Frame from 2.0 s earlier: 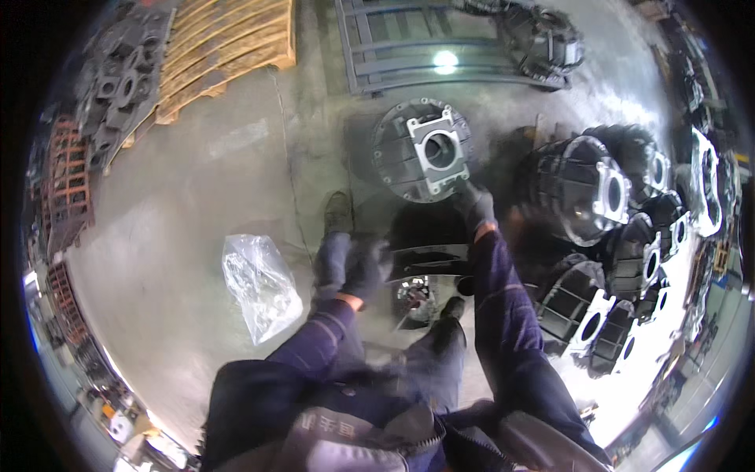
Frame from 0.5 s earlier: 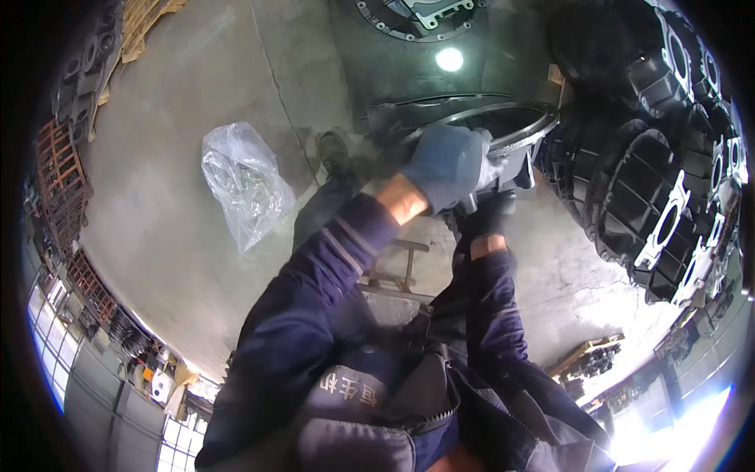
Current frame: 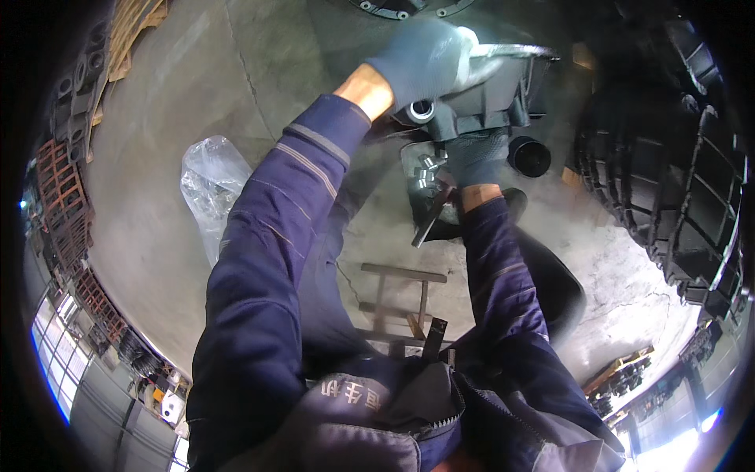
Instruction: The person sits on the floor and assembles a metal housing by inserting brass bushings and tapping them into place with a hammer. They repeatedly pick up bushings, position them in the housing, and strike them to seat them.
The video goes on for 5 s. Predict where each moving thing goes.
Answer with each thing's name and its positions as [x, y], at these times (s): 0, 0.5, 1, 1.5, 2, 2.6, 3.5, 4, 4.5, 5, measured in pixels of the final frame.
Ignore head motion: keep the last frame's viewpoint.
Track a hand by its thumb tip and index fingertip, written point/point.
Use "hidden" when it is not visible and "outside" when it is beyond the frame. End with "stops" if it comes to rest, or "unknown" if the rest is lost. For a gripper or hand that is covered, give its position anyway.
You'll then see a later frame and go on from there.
gray metal bell housing: [478, 92] [457, 83] [452, 100] [466, 75] [476, 102] [485, 203] [485, 203] [485, 203] [485, 203] [470, 129]
brass-lined bushing: hidden hidden hidden hidden [498, 131] [532, 191] [522, 192] [523, 191] [521, 189] [538, 178]
left hand: [496, 68]/[465, 56] [485, 31]/[456, 39] [438, 15]/[419, 33] [444, 19]/[433, 29] [452, 28]/[439, 23] [514, 182]/[533, 174] [521, 199]/[541, 174] [503, 183]/[510, 131] [497, 183]/[511, 146] [439, 31]/[421, 22]
right hand: [442, 118]/[477, 98] [498, 107]/[476, 92] [460, 155]/[465, 151] [419, 158]/[430, 154] [492, 144]/[501, 124] [519, 199]/[546, 175] [537, 203]/[540, 166] [529, 205]/[529, 172] [521, 201]/[533, 168] [538, 191]/[546, 166]

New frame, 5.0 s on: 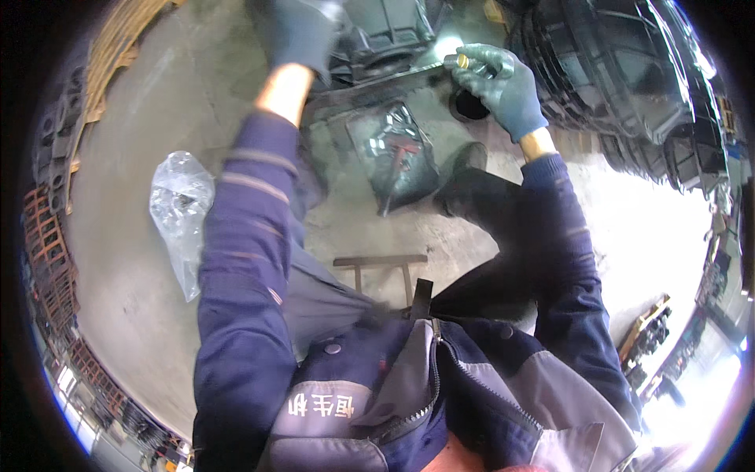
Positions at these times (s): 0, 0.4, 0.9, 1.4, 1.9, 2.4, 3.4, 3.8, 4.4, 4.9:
gray metal bell housing: [377, 33] [364, 57] [367, 47] [371, 35] [375, 22] [367, 29] [358, 36] [371, 28] [375, 23] [381, 24]
red-headed hammer: [396, 168] [396, 168] [396, 168] [396, 168] [396, 168] [396, 168] [396, 168] [396, 168] [403, 176] [413, 139]
brass-lined bushing: [457, 61] [482, 104] [468, 110] [467, 109] [472, 54] [341, 17] [345, 22] stops
right hand: [464, 75]/[463, 56] [481, 104]/[484, 101] [469, 111]/[476, 107] [470, 109]/[473, 106] [474, 60]/[478, 50] [349, 25]/[354, 7] [348, 28]/[366, 14] [362, 39]/[374, 20] [391, 201]/[401, 198] [409, 178]/[413, 171]

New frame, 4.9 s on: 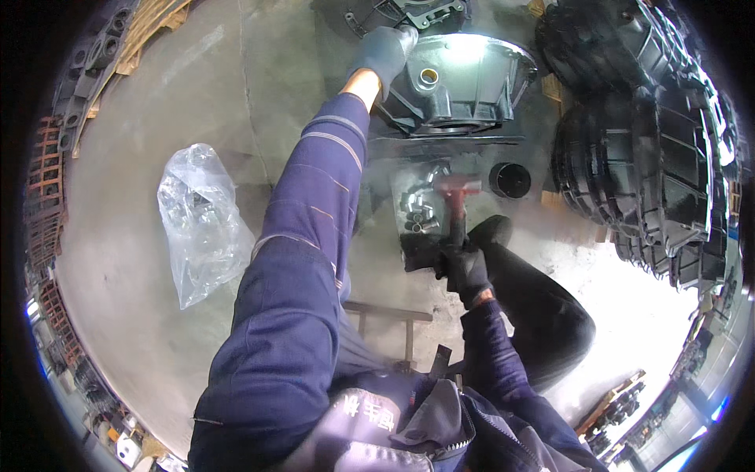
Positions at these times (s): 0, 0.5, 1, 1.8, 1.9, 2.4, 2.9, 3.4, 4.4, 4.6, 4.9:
gray metal bell housing: [458, 83] [451, 85] [453, 85] hidden hidden hidden hidden [459, 84] [450, 114] [447, 116] [457, 82]
red-headed hammer: [457, 210] [481, 75] [473, 76] [457, 195] [436, 223] [417, 239] [411, 237] [411, 237] [411, 237] [411, 237] [416, 233]
steel bushing driver: hidden hidden hidden hidden hidden hidden hidden [449, 192] [442, 130] [440, 111] [434, 75]
right hand: [441, 245]/[445, 238] [485, 144]/[499, 149] [485, 137]/[499, 139] [442, 238]/[438, 241] [422, 256]/[419, 258] [408, 256]/[413, 261] [423, 200]/[431, 196] [457, 183]/[458, 183] [450, 186]/[464, 185] [402, 263]/[403, 271] [398, 251]/[400, 258]

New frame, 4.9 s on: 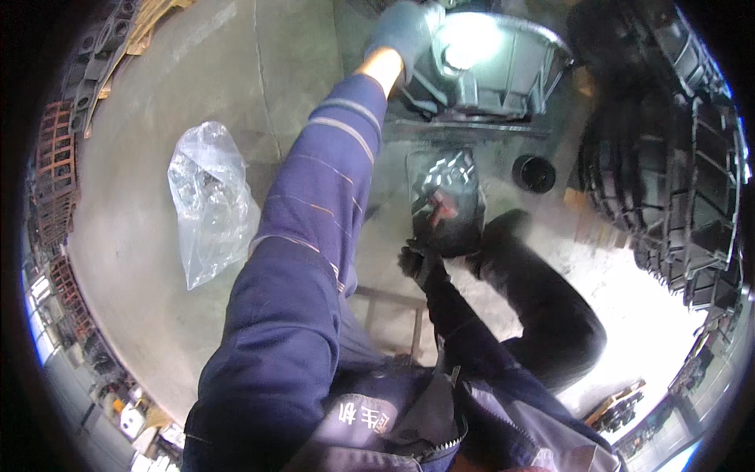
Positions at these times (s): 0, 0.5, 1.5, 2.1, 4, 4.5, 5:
red-headed hammer: [432, 224] [670, 87] [567, 24] hidden [505, 75] [613, 73] hidden
right hand: [412, 240]/[413, 247] [614, 193]/[613, 181] [590, 133]/[602, 130] [649, 114]/[653, 118] [557, 105]/[555, 97] [577, 109]/[579, 86] [623, 96]/[615, 77]

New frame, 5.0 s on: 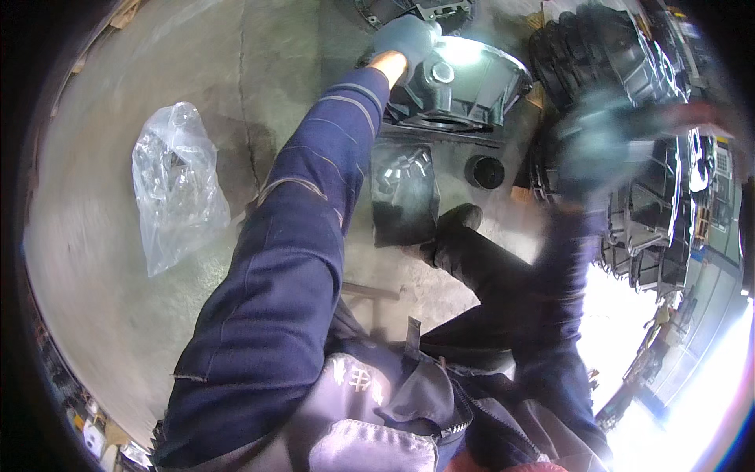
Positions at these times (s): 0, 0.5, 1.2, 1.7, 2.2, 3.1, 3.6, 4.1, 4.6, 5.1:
gray metal bell housing: [458, 83] [457, 84] [457, 89] [473, 103] [457, 88] [464, 87] [467, 71] [489, 79] [487, 90] [448, 105]
red-headed hammer: [684, 120] [712, 117] [471, 97] [419, 213] [396, 220] stops
left hand: [431, 27]/[419, 31] [434, 28]/[422, 35] [434, 31]/[422, 39] [412, 13]/[399, 16] [381, 40]/[375, 41] [395, 34]/[384, 36] [399, 18]/[374, 24] [499, 42]/[465, 37] [455, 20]/[419, 33] [427, 6]/[395, 18]
right hand: [572, 100]/[567, 88] [631, 88]/[624, 72] [487, 156]/[498, 157] [397, 240]/[396, 240] [431, 98]/[452, 78] [421, 130]/[412, 129] [467, 108]/[440, 100] [481, 116]/[451, 103] [494, 123]/[454, 108] [454, 155]/[440, 157]

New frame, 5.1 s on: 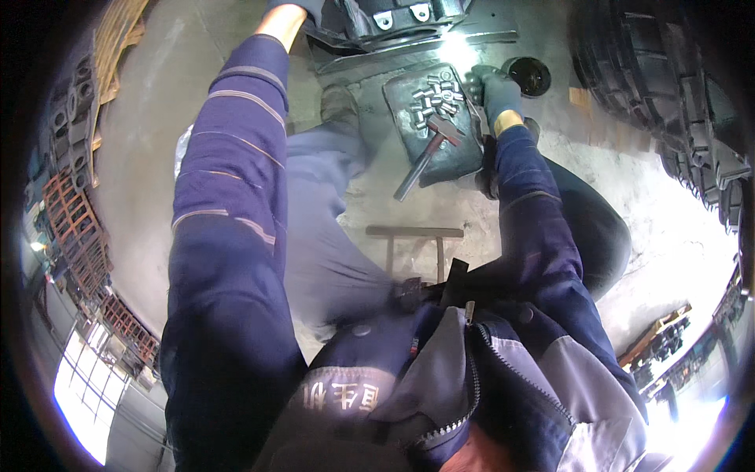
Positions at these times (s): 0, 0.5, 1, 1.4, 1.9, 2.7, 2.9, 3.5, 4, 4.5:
gray metal bell housing: [395, 20] [395, 11] outside outside stops
brass-lined bushing: hidden hidden hidden outside [544, 9] [568, 12] [560, 16] [545, 21] [543, 20] [539, 31]
left hand: outside outside outside outside outside outside outside [520, 3]/outside [513, 15]/outside [519, 20]/outside
right hand: [477, 66]/[464, 73] [438, 86]/[443, 83] [437, 83]/[446, 79] [510, 16]/outside [535, 31]/outside [572, 40]/[573, 9] [563, 44]/[568, 3] [547, 39]/[558, 0] [552, 35]/outside [544, 45]/[545, 10]

